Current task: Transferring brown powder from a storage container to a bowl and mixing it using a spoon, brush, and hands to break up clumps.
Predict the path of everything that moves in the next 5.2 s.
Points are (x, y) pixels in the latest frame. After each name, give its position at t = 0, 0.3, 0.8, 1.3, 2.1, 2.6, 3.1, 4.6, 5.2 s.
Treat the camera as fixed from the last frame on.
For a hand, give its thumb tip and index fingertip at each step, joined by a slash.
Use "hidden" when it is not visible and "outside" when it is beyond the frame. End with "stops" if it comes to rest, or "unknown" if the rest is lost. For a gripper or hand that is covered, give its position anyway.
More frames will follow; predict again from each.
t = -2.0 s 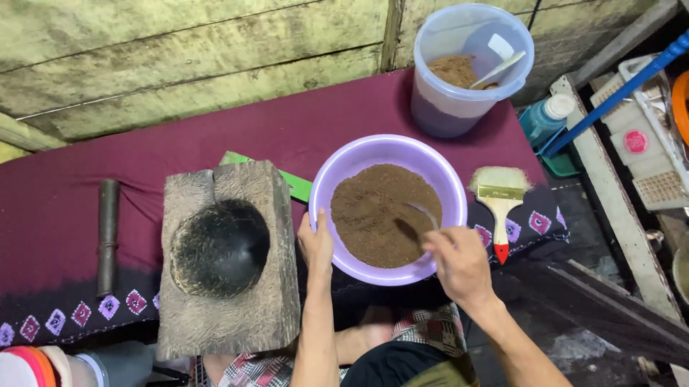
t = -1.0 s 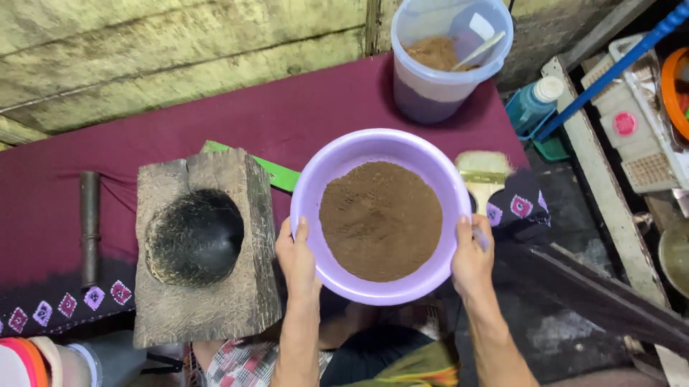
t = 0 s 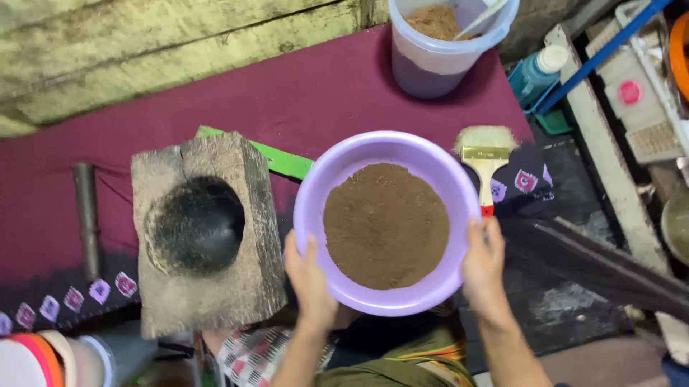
purple plastic bowl: (388, 223) (394, 228) (391, 224) (401, 236) (396, 240) (399, 257) (384, 260) (403, 254) (408, 253)
left hand: (313, 242)/(312, 225) (325, 258)/(321, 244) (317, 244)/(318, 230) (332, 274)/(327, 257) (324, 275)/(320, 257) (314, 240)/(313, 229) (296, 235)/(300, 225) (313, 239)/(317, 230) (322, 246)/(322, 231)
right hand: (475, 224)/(465, 230) (484, 218)/(476, 232) (478, 222)/(471, 232) (492, 218)/(485, 235) (491, 231)/(483, 247) (485, 232)/(484, 259) (469, 232)/(467, 258) (484, 222)/(486, 248) (498, 230)/(497, 252)

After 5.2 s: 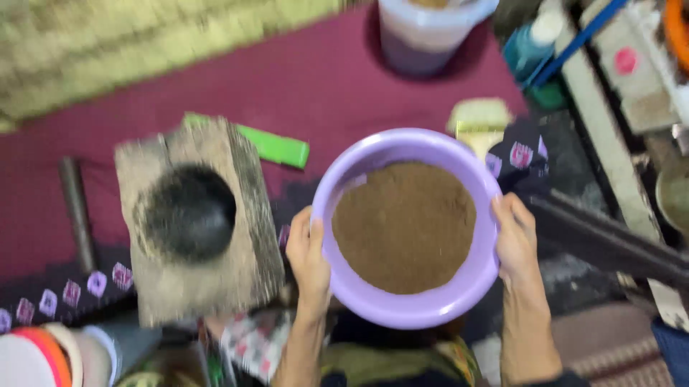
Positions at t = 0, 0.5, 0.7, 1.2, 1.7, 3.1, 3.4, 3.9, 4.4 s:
purple plastic bowl: (407, 228) (407, 231) (406, 240) (406, 242) (407, 244) (407, 246) (405, 239) stops
left hand: (320, 224)/(319, 209) (319, 225)/(321, 210) (313, 225)/(317, 214) (321, 226)/(317, 215) (314, 231)/(319, 217) (315, 220)/(319, 210) (318, 228)/(322, 219) (312, 231)/(317, 223) (310, 232)/(316, 222)
right hand: (500, 201)/(498, 223) (494, 200)/(491, 218) (490, 206)/(491, 231) (488, 214)/(490, 222) (494, 215)/(491, 230) (485, 214)/(490, 234) (483, 212)/(487, 233) (479, 213)/(481, 233) (482, 219)/(480, 232)

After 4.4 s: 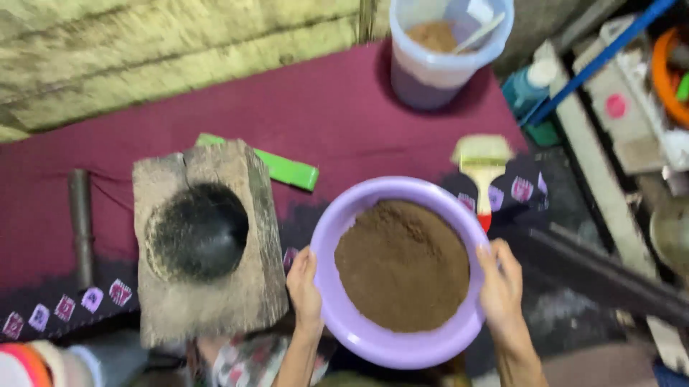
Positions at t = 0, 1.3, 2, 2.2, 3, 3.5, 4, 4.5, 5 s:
purple plastic bowl: (402, 272) (406, 261) (402, 267) (401, 269) (408, 273) (403, 240) (389, 217) (388, 217) (383, 234)
metal spoon: hidden hidden hidden hidden hidden hidden hidden (453, 169) (478, 246)
left hand: (312, 257)/(319, 247) (325, 242)/(330, 240) (325, 270)/(325, 253) (322, 254)/(331, 247) (328, 254)/(328, 246) (325, 233)/(313, 215) (320, 269)/(317, 260) (367, 292)/(361, 268) (305, 255)/(308, 245)
right hand: (482, 253)/(480, 265) (482, 236)/(482, 255) (476, 232)/(474, 245) (478, 245)/(472, 256) (478, 257)/(482, 274) (479, 243)/(476, 263) (485, 260)/(466, 272) (435, 168)/(442, 155) (463, 236)/(472, 223)

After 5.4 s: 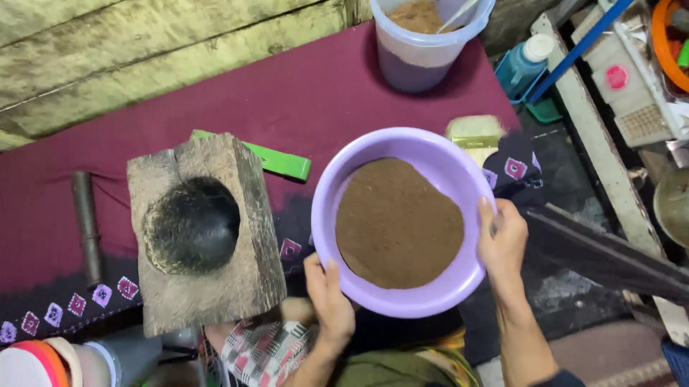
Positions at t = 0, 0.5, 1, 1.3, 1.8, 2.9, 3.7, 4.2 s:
purple plastic bowl: (404, 223) (399, 231) (399, 244) (407, 239) (401, 245) (408, 246) (393, 249) (399, 246)
left hand: (331, 265)/(334, 255) (322, 268)/(327, 261) (317, 264)/(324, 261) (329, 272)/(337, 265) (321, 277)/(330, 274) (322, 257)/(328, 259) (301, 252)/(314, 255) (307, 246)/(320, 249)
right hand: (484, 205)/(485, 210) (483, 221)/(483, 239) (482, 245)/(480, 259) (490, 231)/(491, 256) (482, 242)/(479, 254) (490, 261)/(479, 262) (473, 273)/(459, 271) (477, 274)/(464, 281)

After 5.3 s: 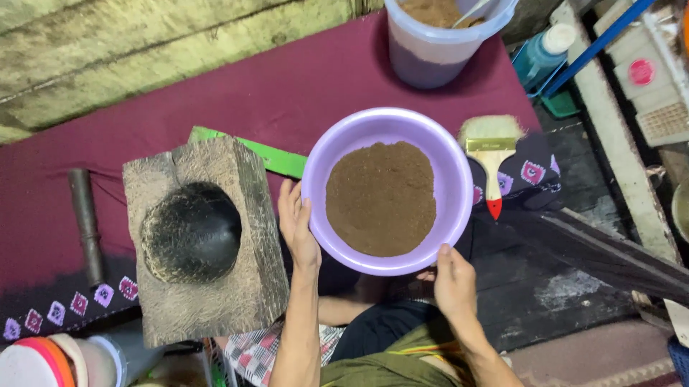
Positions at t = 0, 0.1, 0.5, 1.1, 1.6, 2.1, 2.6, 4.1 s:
purple plastic bowl: (386, 191) (387, 192) (384, 196) (385, 225) (374, 199) (377, 204) (366, 197) (421, 246)
metal spoon: hidden hidden (470, 167) (485, 263) (457, 260) (456, 148) (463, 195) hidden
left hand: (308, 204)/(289, 182) (301, 224)/(286, 206) (380, 279)/(378, 266) (307, 243)/(315, 252) (309, 214)/(304, 213) (355, 277)/(354, 271) (306, 234)/(297, 230) (339, 246)/(342, 251)
right hand: (444, 250)/(427, 253) (478, 249)/(454, 259) (448, 157)/(460, 152) (453, 262)/(465, 277) (425, 250)/(446, 275) (430, 145)/(445, 157) (438, 180)/(457, 202) (497, 229)/(511, 255)

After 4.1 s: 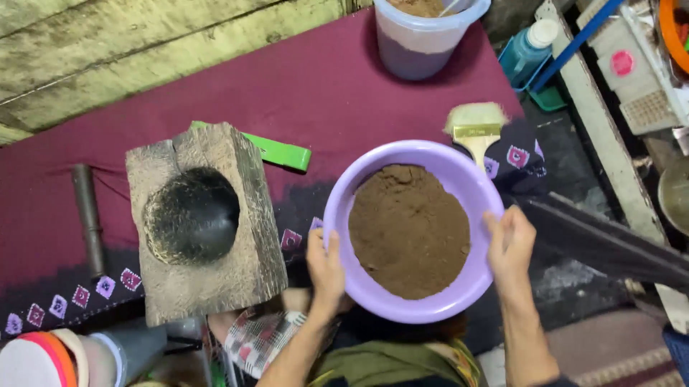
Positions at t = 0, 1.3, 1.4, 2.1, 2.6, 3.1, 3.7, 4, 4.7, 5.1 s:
purple plastic bowl: (413, 231) (383, 242) (401, 240) (386, 212) (362, 179) stops
metal spoon: hidden (476, 247) (476, 241) (475, 191) (480, 120) (375, 151) (350, 177) (339, 153) (322, 183) (340, 176)
left hand: (335, 233)/(339, 238) (306, 222)/(310, 227) (325, 240)/(330, 245) (302, 216)/(311, 222) (292, 208)/(302, 209) (297, 210)/(304, 216) (295, 208)/(305, 214) (298, 207)/(306, 214) (298, 202)/(308, 211) (300, 204)/(311, 216)
right hand: (485, 214)/(499, 238) (451, 245)/(465, 268) (471, 224)/(482, 246) (470, 193)/(468, 220) (480, 143)/(475, 130) (377, 158)/(375, 160) (349, 179)/(352, 191) (338, 157)/(335, 169) (322, 199)/(326, 203) (345, 168)/(344, 185)

